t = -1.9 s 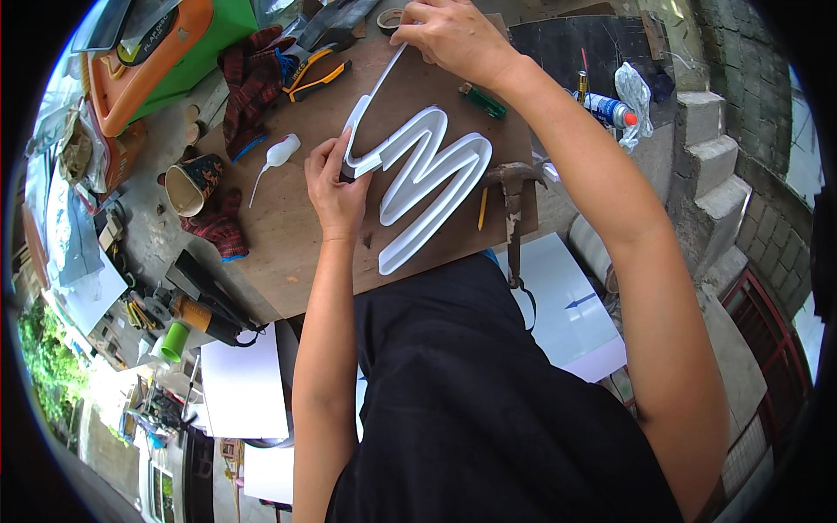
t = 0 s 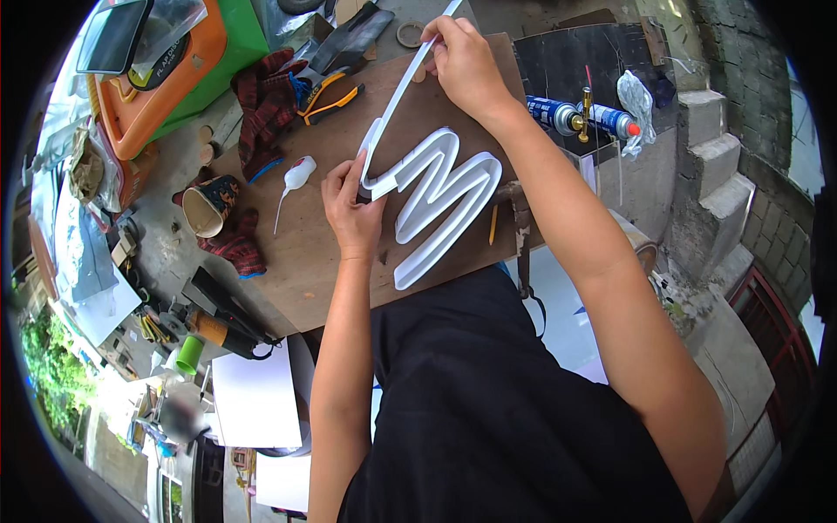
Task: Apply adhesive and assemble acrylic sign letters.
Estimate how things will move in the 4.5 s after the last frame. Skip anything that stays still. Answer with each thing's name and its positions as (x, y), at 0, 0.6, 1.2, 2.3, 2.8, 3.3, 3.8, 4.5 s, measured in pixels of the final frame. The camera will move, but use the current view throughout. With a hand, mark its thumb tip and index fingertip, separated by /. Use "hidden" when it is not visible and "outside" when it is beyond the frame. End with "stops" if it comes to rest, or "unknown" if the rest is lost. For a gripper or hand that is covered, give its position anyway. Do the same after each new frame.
long white acrylic strip: (388, 112) (388, 108) (383, 112) (388, 112) (388, 113) (386, 112) (408, 79) (417, 69)
small white acrylic rectangle: (383, 187) (382, 183) (381, 180) (389, 178) (392, 178) (385, 181) (396, 174) (412, 163)
left hand: (383, 186)/(363, 152) (383, 182)/(363, 149) (381, 180)/(363, 147) (387, 179)/(368, 145) (390, 174)/(368, 150) (381, 175)/(362, 155) (388, 171)/(369, 156) (393, 168)/(379, 149)
right hand: (438, 41)/(428, 37) (435, 64)/(445, 37) (420, 79)/(430, 60) (419, 184)/(406, 173) (409, 174)/(400, 171) (403, 179)/(393, 172) (375, 158)/(335, 131) (391, 153)/(347, 121)

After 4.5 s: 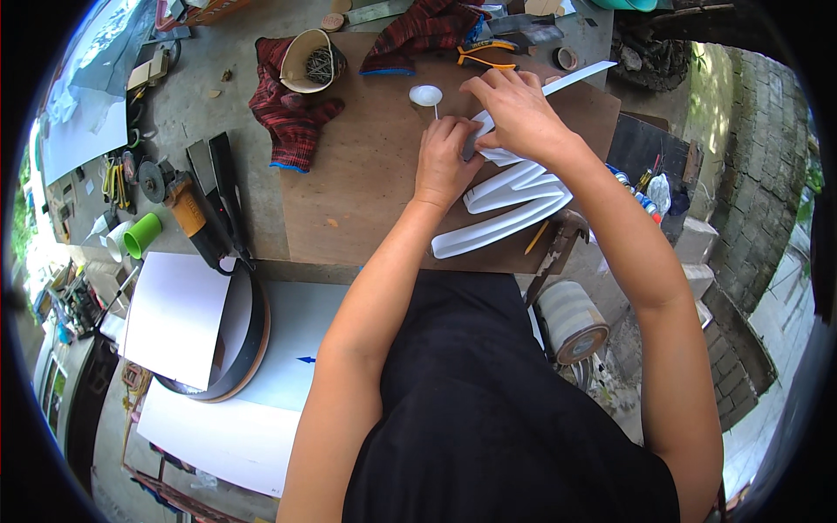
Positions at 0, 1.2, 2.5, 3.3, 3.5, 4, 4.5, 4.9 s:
long white acrylic strip: (551, 88) (507, 104) (483, 107) (507, 104) (508, 102) (497, 111) (490, 115) (513, 102)
small white acrylic rectangle: (497, 156) (474, 157) (462, 153) (476, 153) (479, 153) (482, 154) (495, 154) (491, 152)
left hand: (475, 152)/(478, 128) (470, 156)/(467, 127) (463, 150)/(459, 119) (473, 155)/(470, 121) (473, 155)/(470, 122) (475, 154)/(475, 122) stops
right hand: (484, 138)/(469, 88) (505, 150)/(514, 139) (495, 108)/(490, 101) (512, 154)/(516, 140) (507, 147)/(517, 135) (491, 139)/(502, 110) (484, 140)/(482, 95) (521, 115)/(510, 95)

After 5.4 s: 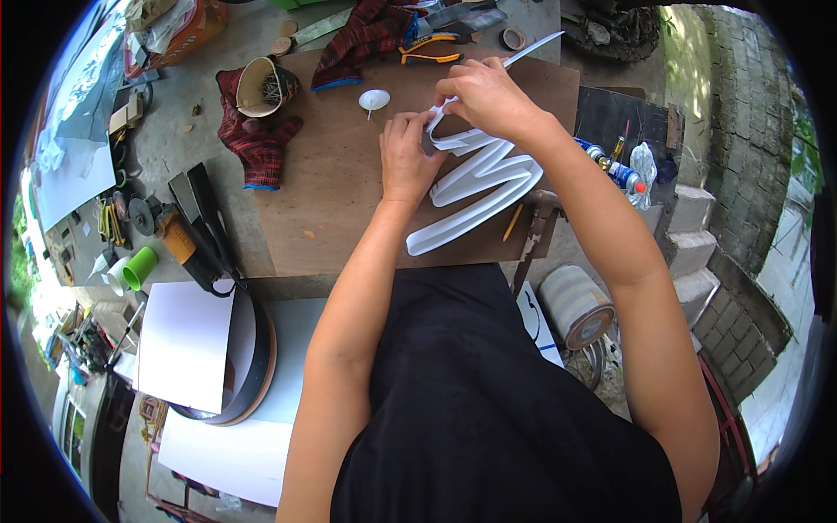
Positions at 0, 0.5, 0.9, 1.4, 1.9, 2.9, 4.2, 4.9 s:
long white acrylic strip: (447, 103) (447, 102) (442, 99) (433, 111) (439, 106) (461, 95) (459, 93) (469, 84)
small white acrylic rectangle: (450, 144) (441, 147) (432, 145) (435, 146) (438, 145) (515, 101) (537, 94) (537, 94)
left hand: (439, 148)/(434, 115) (435, 151)/(431, 116) (430, 148)/(426, 115) (432, 148)/(426, 114) (434, 148)/(428, 115) (436, 149)/(431, 117) (425, 136)/(429, 113) (426, 130)/(425, 115)
right hand: (448, 110)/(445, 103) (462, 95)/(445, 92) (458, 94)/(444, 93) (437, 105)/(434, 101) (438, 111)/(440, 103) (527, 114)/(534, 104) (444, 138)/(468, 119) (375, 108)/(367, 84)

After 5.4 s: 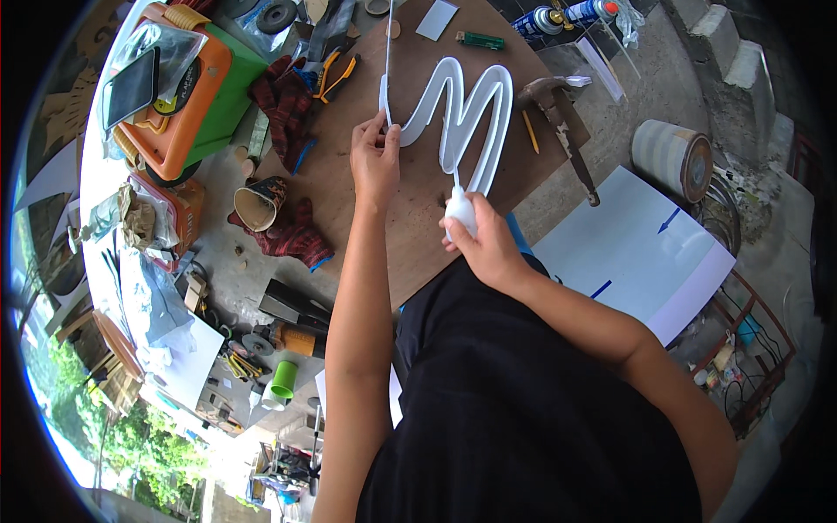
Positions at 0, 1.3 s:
white glue bottle with thin nozzle: (459, 213) (401, 196)
right hand: (443, 219)/(450, 201) (391, 202)/(393, 206)

